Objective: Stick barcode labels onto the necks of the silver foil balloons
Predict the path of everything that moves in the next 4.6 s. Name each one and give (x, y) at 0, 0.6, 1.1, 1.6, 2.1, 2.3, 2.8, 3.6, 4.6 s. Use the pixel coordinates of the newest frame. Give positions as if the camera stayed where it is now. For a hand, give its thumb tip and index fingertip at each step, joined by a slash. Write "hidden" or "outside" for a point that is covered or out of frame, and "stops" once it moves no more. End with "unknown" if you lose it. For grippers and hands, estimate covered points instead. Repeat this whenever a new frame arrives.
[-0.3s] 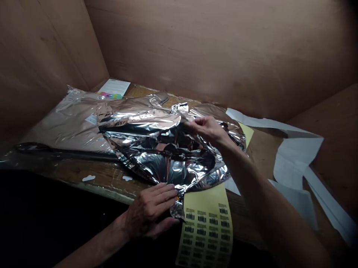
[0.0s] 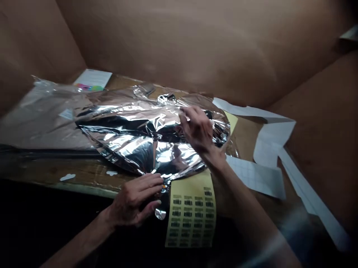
silver foil balloon: (155, 153) (155, 153) (155, 153) (155, 153) (155, 153) (155, 153) (150, 150) (155, 150) (159, 118)
small barcode label: (208, 191) (208, 191) (208, 193) (215, 196) (172, 181) (164, 179) (163, 179) hidden hidden
left hand: (157, 204)/(164, 191) (186, 204)/(193, 190) (186, 205)/(193, 189) (186, 204)/(193, 189) (152, 193)/(157, 183) (153, 194)/(158, 183) (153, 193)/(158, 179) (149, 188)/(157, 175) (152, 217)/(162, 190)
right hand: (184, 118)/(181, 113) (215, 197)/(209, 188) (213, 191)/(211, 195) (219, 191)/(219, 196) (176, 178)/(177, 178) (166, 172)/(168, 174) (162, 170)/(164, 172) (169, 177)/(167, 178) (173, 99)/(175, 97)

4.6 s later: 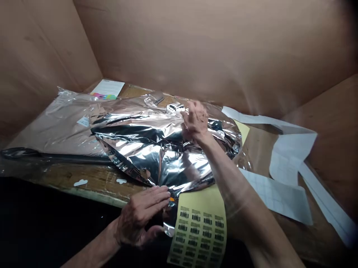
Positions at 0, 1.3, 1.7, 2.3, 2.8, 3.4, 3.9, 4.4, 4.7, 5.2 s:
silver foil balloon: (163, 162) (163, 162) (163, 162) (163, 162) (163, 162) (163, 162) (162, 159) (165, 158) (164, 156) (164, 155)
small barcode label: (220, 222) (217, 204) (221, 207) (174, 188) (171, 186) (171, 188) (171, 190) hidden hidden hidden
left hand: (160, 231)/(170, 201) (195, 219)/(199, 201) (196, 219)/(201, 201) (159, 198)/(165, 187) (159, 198)/(166, 187) (159, 197)/(166, 185) (157, 197)/(169, 186) (167, 186)/(171, 183) (168, 185)/(170, 176) (168, 188)/(173, 188)
right hand: (183, 107)/(185, 105) (222, 203)/(219, 202) (231, 203)/(230, 209) (176, 184)/(178, 184) (170, 182)/(174, 183) (170, 181)/(174, 183) (183, 194)/(173, 186) (179, 181)/(181, 185) (180, 179)/(175, 180) (183, 168)/(183, 172)

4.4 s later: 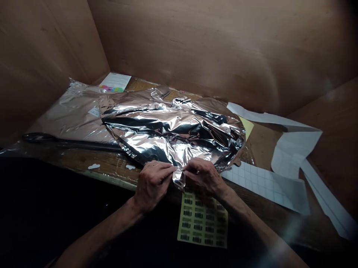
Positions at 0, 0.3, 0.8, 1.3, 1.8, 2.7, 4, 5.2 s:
silver foil balloon: (172, 147) (172, 146) (171, 144) (172, 119) stops
small barcode label: (209, 192) (209, 192) (209, 192) (209, 192) (209, 192) (209, 192) (176, 176) hidden
left hand: (174, 172)/(177, 170) (175, 171)/(177, 164) (175, 173)/(179, 174) (176, 212)/(180, 184) (189, 205)/(196, 191) (190, 204)/(197, 189) (166, 188)/(172, 178) (173, 179)/(178, 171)
right hand: (184, 169)/(186, 173) (186, 167)/(180, 168) (189, 156)/(188, 161) (189, 103)/(192, 108) (219, 201)/(213, 190) (213, 189)/(212, 191) (178, 169)/(178, 171) (180, 170)/(184, 174)

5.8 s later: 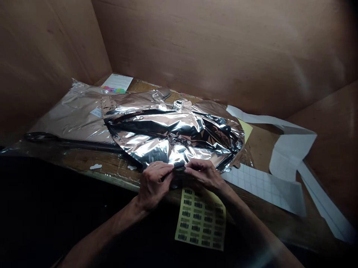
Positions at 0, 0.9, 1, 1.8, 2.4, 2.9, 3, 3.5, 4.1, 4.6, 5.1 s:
silver foil balloon: (173, 147) (172, 121) stops
yellow barcode label sheet: (202, 215) (202, 215) (202, 215) (202, 215) (202, 213) (203, 213) (207, 221) (204, 216) stops
small barcode label: (198, 193) (198, 193) (198, 193) (198, 193) (200, 196) (201, 196) (203, 195) (181, 179) (176, 178) (176, 176) hidden
left hand: (174, 170)/(176, 171) (178, 205)/(180, 193) (178, 214)/(181, 192) (184, 197)/(192, 190) (184, 197)/(190, 191) (184, 197)/(191, 191) (185, 198)/(191, 191) (166, 185)/(171, 176) (164, 185)/(172, 175) (163, 179)/(175, 171) (165, 182)/(173, 175)

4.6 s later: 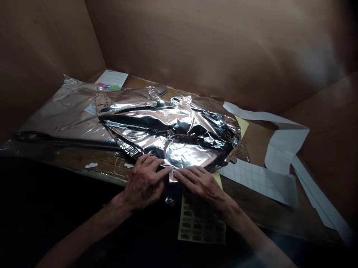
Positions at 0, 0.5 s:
right hand: (184, 181)/(174, 175) (183, 154)/(183, 160)

